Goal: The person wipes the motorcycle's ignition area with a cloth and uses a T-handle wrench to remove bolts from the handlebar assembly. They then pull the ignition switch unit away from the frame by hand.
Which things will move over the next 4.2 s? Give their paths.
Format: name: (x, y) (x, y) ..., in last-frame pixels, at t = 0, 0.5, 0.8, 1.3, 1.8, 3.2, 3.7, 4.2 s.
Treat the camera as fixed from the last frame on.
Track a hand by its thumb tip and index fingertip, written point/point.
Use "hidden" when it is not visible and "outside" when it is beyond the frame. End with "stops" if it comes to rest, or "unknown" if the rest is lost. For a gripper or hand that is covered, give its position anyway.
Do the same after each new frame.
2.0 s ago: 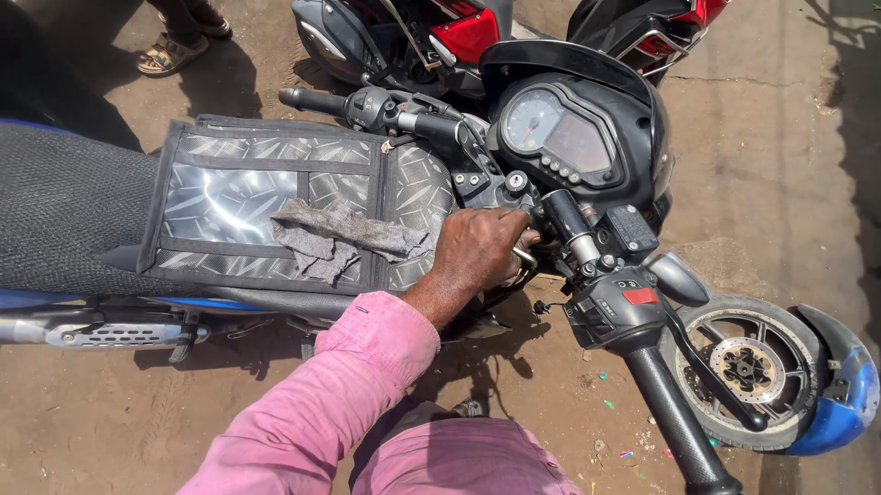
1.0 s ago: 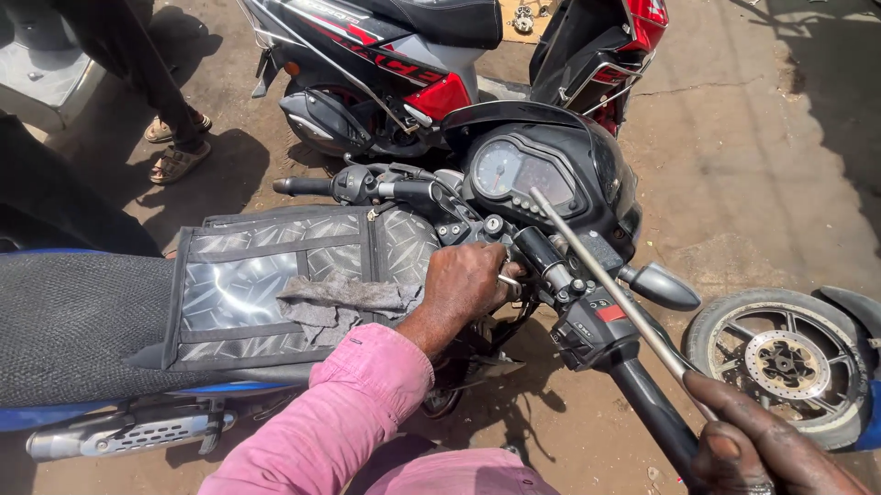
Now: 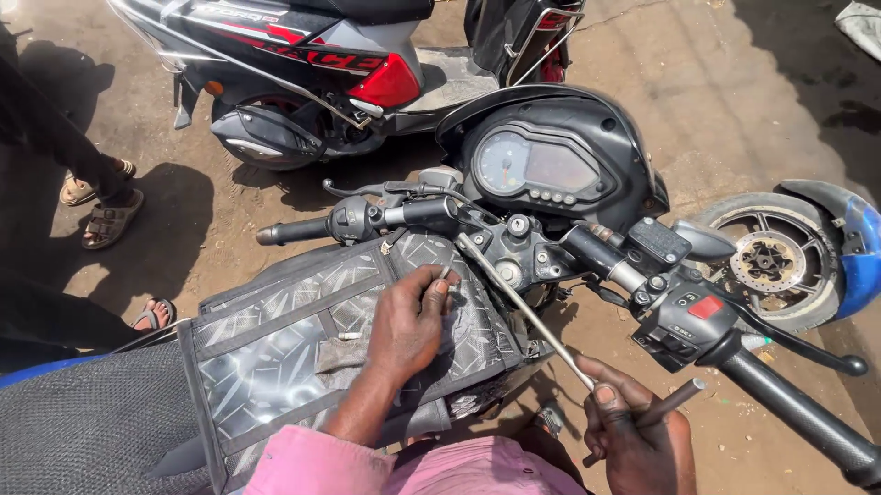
metal T-handle wrench: (551, 340) (601, 396) (602, 400) (613, 395) (583, 405) hidden hidden hidden
small L-shaped hex key: (445, 272) (543, 266) (535, 267) (532, 256) (536, 259) (530, 290) (527, 315) (559, 310)
left hand: (443, 281)/(454, 276) (548, 272)/(549, 278) (536, 270)/(540, 284) (537, 265)/(531, 268) (536, 263)/(526, 261) (562, 270)/(536, 275) (565, 272)/(545, 276) (561, 267)/(559, 296)
right hand: (600, 387)/(582, 368) (650, 463)/(637, 446) (657, 476)/(646, 453) (679, 472)/(668, 454) (663, 494)/(646, 463) unknown

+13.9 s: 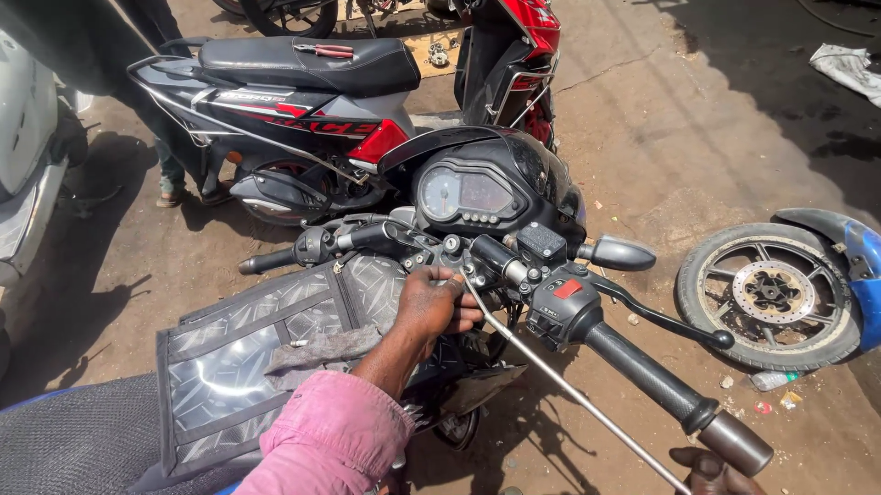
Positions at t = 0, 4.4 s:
small L-shaped hex key: (476, 297) (444, 312)
left hand: (459, 275)/(457, 279) (438, 326)/(448, 324)

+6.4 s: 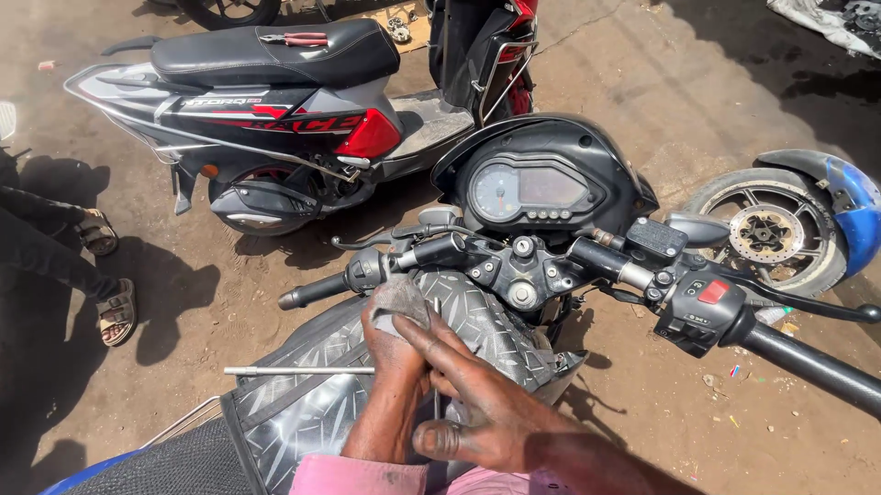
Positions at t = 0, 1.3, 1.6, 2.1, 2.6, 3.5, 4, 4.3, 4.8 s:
small L-shaped hex key: hidden (517, 307) (528, 322) hidden hidden hidden hidden hidden hidden
grey cloth rag: (398, 302) (374, 354) stops
left hand: (395, 287)/(399, 282) (499, 316)/(498, 309) (512, 306)/(502, 305) (539, 283)/(533, 276) (543, 284)/(529, 279) (540, 292)/(529, 288) (548, 283)/(533, 288) (555, 277)/(542, 306) (550, 287)/(531, 288)
right hand: (428, 434)/(410, 314) (515, 320)/(495, 315) (534, 302)/(517, 305) (506, 300)/(499, 298) (516, 291)/(504, 286) (511, 304)/(483, 298) (529, 312)/(520, 322) (544, 331)/(540, 332) (491, 318)/(487, 313)

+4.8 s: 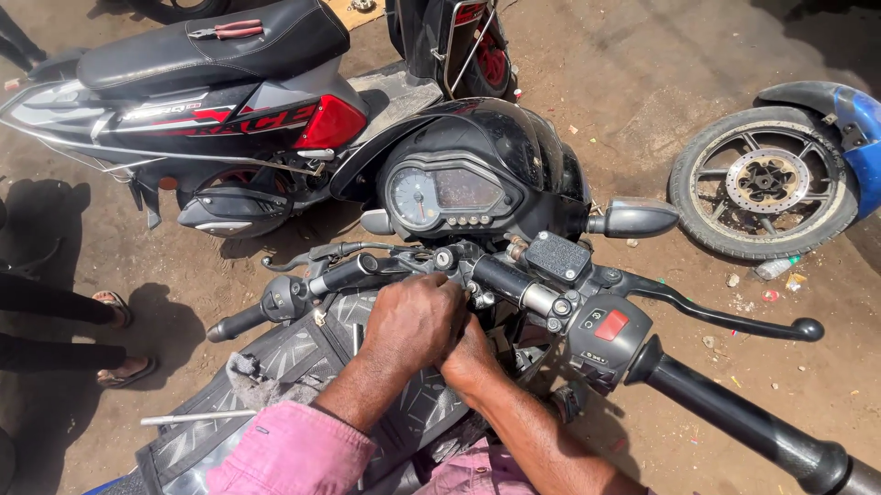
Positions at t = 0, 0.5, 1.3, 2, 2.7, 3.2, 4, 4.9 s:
left hand: (461, 297)/(444, 299) (465, 309)/(453, 307) (463, 281)/(462, 312) (459, 308)/(450, 305) (465, 318)/(451, 309) (471, 291)/(449, 304) (460, 300)/(441, 302) (448, 303)/(437, 297)
right hand: (416, 329)/(415, 322) (451, 325)/(435, 311) (465, 320)/(470, 326) (429, 324)/(427, 318) (442, 323)/(438, 312) (451, 312)/(430, 319) (419, 340)/(417, 324) (400, 293)/(387, 284)

